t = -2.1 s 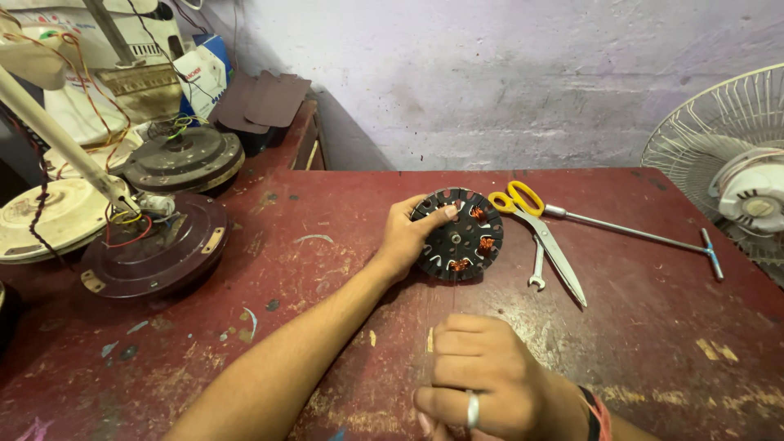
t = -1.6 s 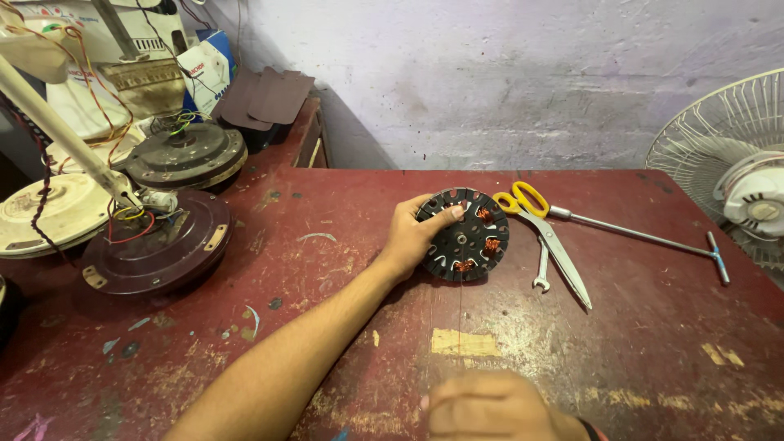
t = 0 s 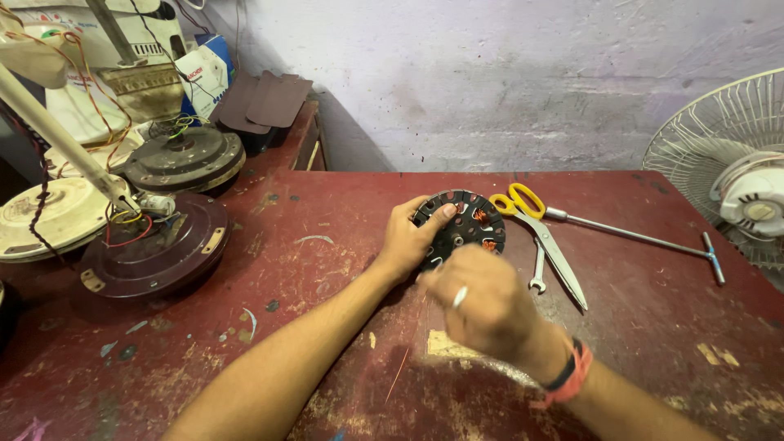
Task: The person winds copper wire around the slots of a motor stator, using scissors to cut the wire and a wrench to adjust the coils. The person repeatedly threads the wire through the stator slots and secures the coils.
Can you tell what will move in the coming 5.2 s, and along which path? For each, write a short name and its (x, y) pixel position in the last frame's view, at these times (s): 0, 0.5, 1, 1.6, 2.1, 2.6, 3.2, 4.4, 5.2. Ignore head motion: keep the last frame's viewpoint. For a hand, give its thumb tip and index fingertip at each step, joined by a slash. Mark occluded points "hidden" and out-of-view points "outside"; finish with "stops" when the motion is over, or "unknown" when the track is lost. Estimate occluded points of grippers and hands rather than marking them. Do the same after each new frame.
thin copper wire: (408, 343) (441, 291) (446, 295) (433, 293) (509, 223) (549, 273) (510, 240) (507, 264) (513, 296)
left hand: (452, 209)/(450, 209) (445, 223)/(464, 200) (465, 223)/(463, 215) (461, 220)/(460, 214) (461, 220)/(462, 213) (466, 225)/(464, 214) (465, 222)/(459, 214) (458, 212)/(446, 189) (459, 213)/(451, 192)
right hand: (444, 285)/(428, 286) (402, 391)/(397, 370) (446, 360)/(460, 327) outside (585, 182)/(570, 210) (504, 221)/(489, 233) (505, 231)/(491, 238) (498, 218)/(502, 209) (485, 226)/(480, 215)

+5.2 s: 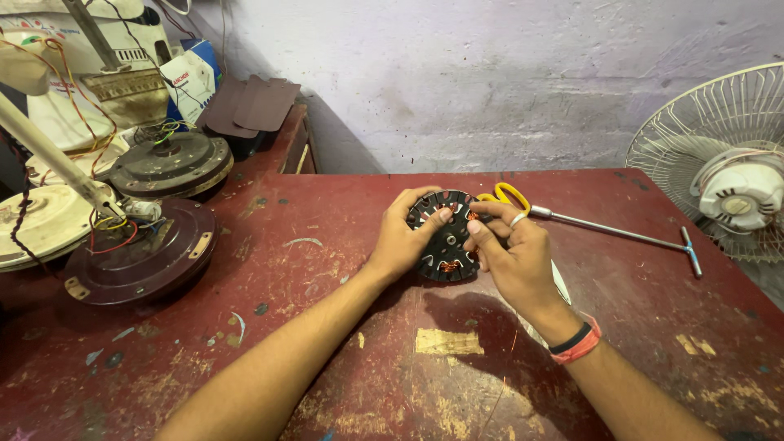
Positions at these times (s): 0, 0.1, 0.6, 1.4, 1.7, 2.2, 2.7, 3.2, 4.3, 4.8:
thin copper wire: (502, 294) (502, 294) (495, 288) (381, 291) (356, 293) (437, 283) (447, 297) (451, 306) stops
small open-ended steel wrench: (527, 262) (527, 262) (527, 262) (527, 262) (527, 262) (527, 262) (527, 262) (529, 266) (502, 273) (537, 191)
yellow-handled scissors: (508, 200) (508, 200) (508, 200) (508, 200) (508, 200) (508, 200) (508, 200) (508, 200) (519, 236) (550, 268)
left hand: (448, 213)/(440, 193) (448, 211)/(443, 198) (440, 207)/(448, 207) (450, 215)/(442, 187) (448, 213)/(439, 189) (447, 213)/(439, 191) (446, 206)/(436, 189) (441, 207)/(435, 184) (430, 206)/(435, 187) (434, 209)/(435, 186)
right hand: (473, 226)/(469, 214) (472, 230)/(466, 222) (461, 242)/(457, 229) (429, 272)/(436, 272) (429, 285)/(423, 284) outside/(404, 428) (505, 208)/(511, 217) (523, 266)/(533, 255) (495, 297)/(489, 280) (555, 175)/(557, 179)

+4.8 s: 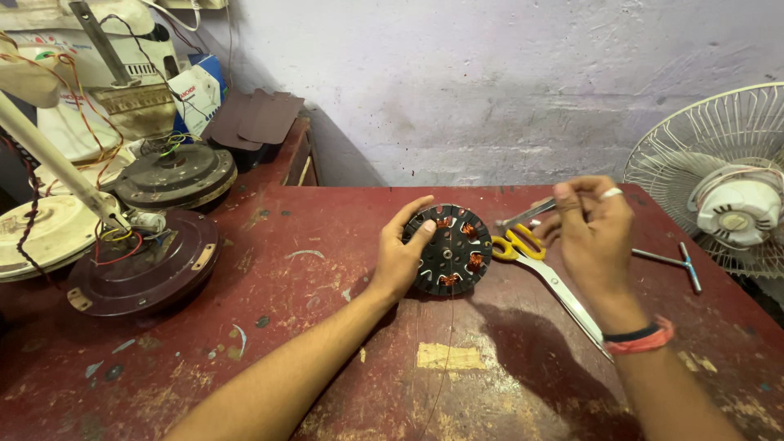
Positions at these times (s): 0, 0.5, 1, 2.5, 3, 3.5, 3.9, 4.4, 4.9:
thin copper wire: (452, 318) (456, 319) (459, 320) (474, 332) (467, 330) stops
small open-ended steel wrench: (534, 212) (488, 228) (488, 229) (487, 229) (502, 229) (493, 226) (487, 224) (483, 224) (489, 229)
left hand: (433, 224)/(435, 201) (444, 229)/(440, 200) (447, 231)/(444, 201) (448, 234)/(446, 204) (438, 224)/(432, 206) (440, 224)/(447, 216) (447, 227)/(450, 216) stops
right hand: (552, 192)/(555, 196) (490, 224)/(507, 204) (482, 230)/(478, 224) (476, 220)/(477, 225) (491, 218)/(489, 220) (482, 216)/(481, 220) (477, 215)/(478, 217) (474, 215)/(475, 221) (474, 222)/(476, 228)

